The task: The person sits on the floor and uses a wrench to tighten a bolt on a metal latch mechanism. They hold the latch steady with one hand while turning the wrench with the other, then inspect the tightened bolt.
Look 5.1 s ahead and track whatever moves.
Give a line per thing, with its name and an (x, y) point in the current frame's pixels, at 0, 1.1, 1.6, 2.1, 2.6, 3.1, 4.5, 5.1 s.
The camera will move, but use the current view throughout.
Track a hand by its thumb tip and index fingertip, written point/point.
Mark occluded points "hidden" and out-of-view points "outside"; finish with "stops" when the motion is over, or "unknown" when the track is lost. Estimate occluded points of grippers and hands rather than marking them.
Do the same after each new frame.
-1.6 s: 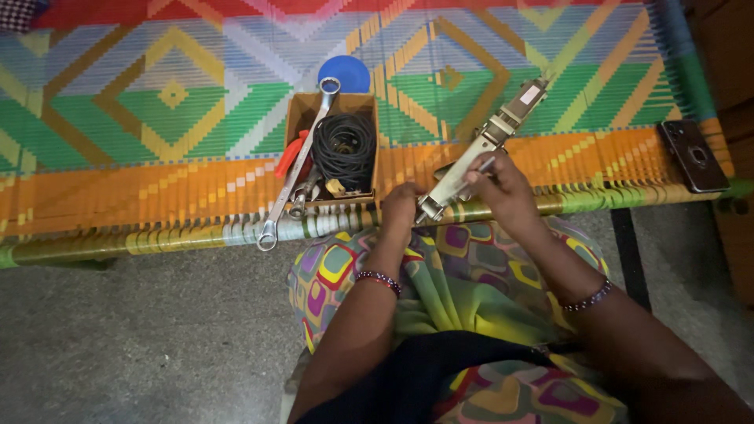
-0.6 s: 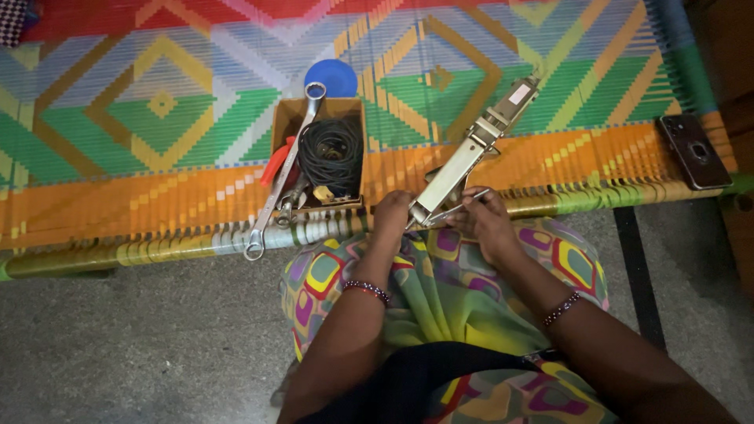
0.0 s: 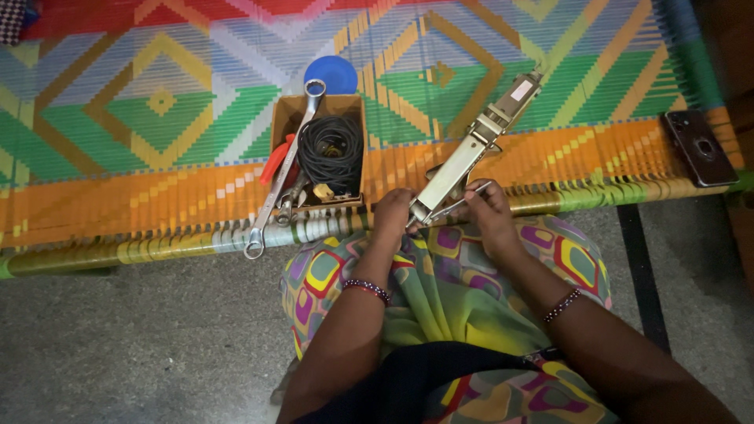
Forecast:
small silver wrench: (461, 201) (456, 203) (460, 202) (457, 203) (457, 203) (456, 204) (506, 184) (502, 176)
left hand: (406, 191)/(418, 194) (407, 190)/(418, 193) (408, 188)/(419, 195) (405, 191)/(418, 194) (406, 191)/(418, 195) (406, 192)/(418, 194) (432, 188)/(426, 174) (472, 170)/(446, 127)
right hand: (470, 194)/(470, 190) (459, 197)/(463, 193) (465, 193)/(468, 189) (460, 196)/(463, 190) (459, 197)/(464, 192) (458, 197)/(464, 194) (511, 169)/(523, 159) (489, 172)/(502, 159)

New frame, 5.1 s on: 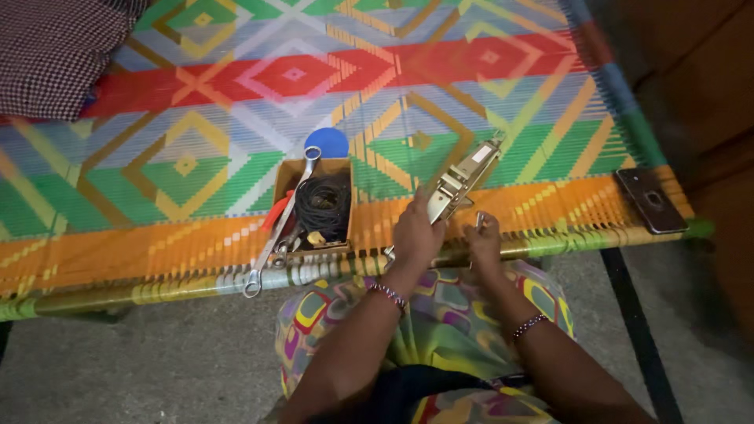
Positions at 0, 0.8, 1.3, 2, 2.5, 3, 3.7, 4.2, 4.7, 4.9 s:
gold metal latch mechanism (scissor jack): (445, 198) (440, 207) (417, 254) (411, 253) stops
small silver wrench: (478, 228) (498, 224) (523, 221) (523, 221) (518, 221) (517, 225) (520, 228) (520, 228) (517, 232) (519, 236)
left hand: (442, 222)/(418, 186) (443, 218)/(426, 200) (409, 270)/(401, 244) (399, 271)/(395, 234) (400, 269)/(395, 232) (399, 267)/(393, 234) (397, 265)/(385, 238) stops
right hand: (465, 225)/(477, 214) (488, 215)/(497, 206) (524, 203)/(516, 210) (511, 209)/(503, 212) (504, 209)/(500, 217) (504, 209)/(501, 232) (501, 213)/(499, 227) (500, 211)/(501, 225) (505, 219)/(501, 224) (508, 225)/(503, 228)

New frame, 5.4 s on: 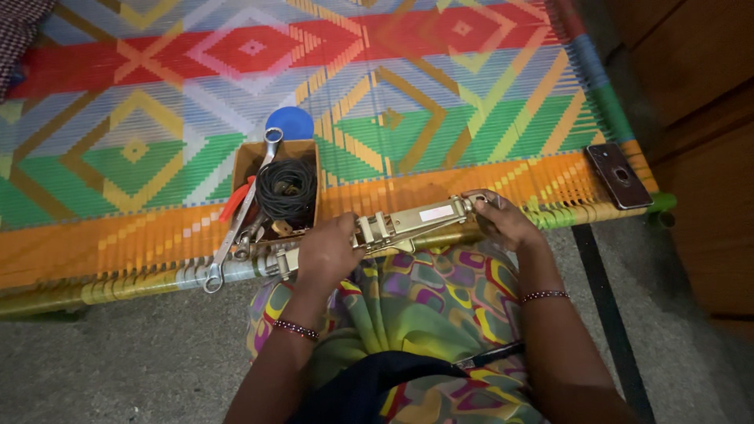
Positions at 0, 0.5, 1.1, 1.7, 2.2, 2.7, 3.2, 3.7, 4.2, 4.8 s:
left hand: (362, 253)/(351, 225) (361, 257)/(353, 228) (358, 262)/(352, 235) (350, 262)/(344, 235) (350, 261)/(342, 237) (353, 261)/(346, 237) (357, 260)/(350, 233) (356, 260)/(343, 238) (354, 260)/(343, 234) (352, 258)/(345, 229)
right hand: (478, 202)/(466, 198) (471, 193)/(473, 207) (474, 219)/(467, 209) (469, 214)/(462, 206) (470, 214)/(468, 208) (476, 203)/(469, 210) (474, 203)/(468, 216) (501, 201)/(510, 181) (486, 212)/(491, 205) (480, 213)/(484, 209)

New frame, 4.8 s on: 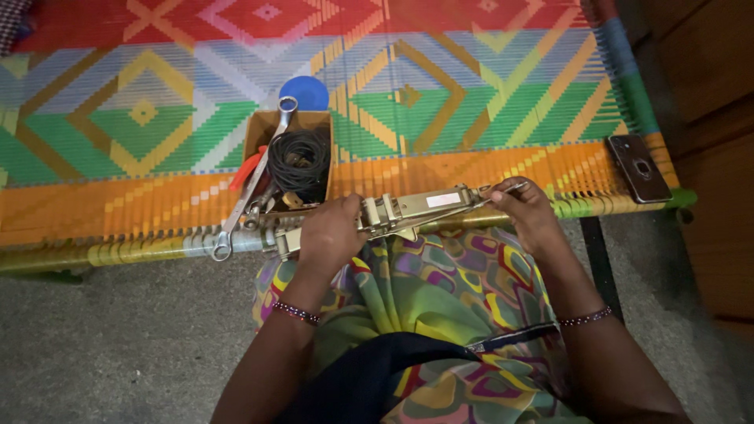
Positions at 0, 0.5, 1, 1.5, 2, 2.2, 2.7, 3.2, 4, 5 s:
small silver wrench: (501, 194) (496, 195) (501, 197) (491, 197) (486, 197) (486, 195) (502, 197) (497, 197) (493, 197) (510, 185)
right hand: (496, 195)/(500, 191) (488, 197)/(495, 194) (502, 189)/(509, 187) (484, 196)/(494, 191) (469, 201)/(482, 196) (470, 205)/(493, 196) (495, 188)/(495, 196) (481, 198)/(498, 198) (477, 198)/(493, 199) (503, 182)/(512, 185)

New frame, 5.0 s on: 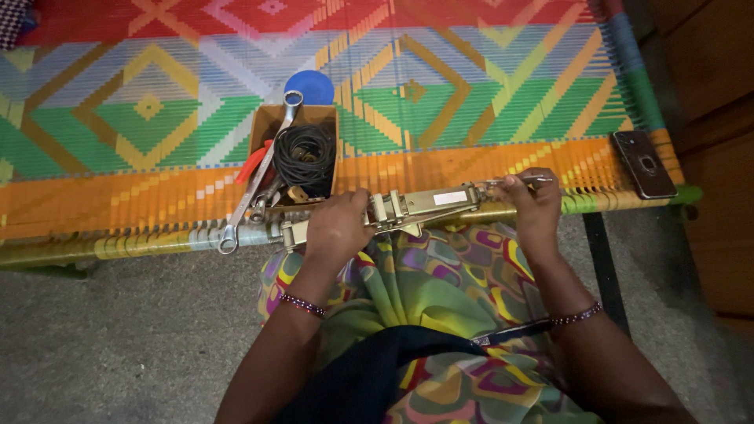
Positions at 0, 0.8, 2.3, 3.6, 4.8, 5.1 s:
small silver wrench: (516, 180) (500, 175) (476, 200) (507, 177) (496, 177) (497, 175)
right hand: (509, 177)/(518, 180) (487, 173)/(525, 141) (466, 200)/(469, 190) (508, 172)/(515, 170) (486, 177)/(498, 171) (492, 173)/(500, 168)

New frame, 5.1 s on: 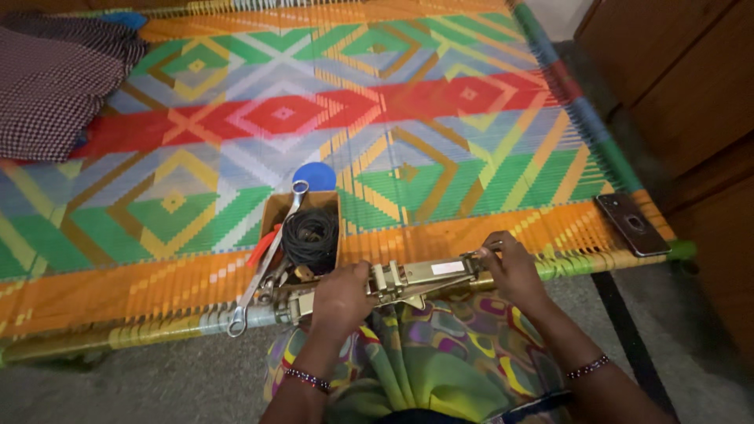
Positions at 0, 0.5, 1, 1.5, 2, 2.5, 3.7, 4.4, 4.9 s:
small silver wrench: (487, 251) (488, 249) (489, 252) (489, 251) (485, 254) (488, 253) (527, 238) (511, 281) (506, 292)
right hand: (481, 250)/(488, 245) (483, 249)/(488, 244) (475, 258)/(477, 252) (489, 251)/(493, 245) (489, 256)/(486, 247) (482, 250)/(487, 246) (546, 225)/(544, 223) (500, 250)/(504, 256) (487, 260)/(487, 264)

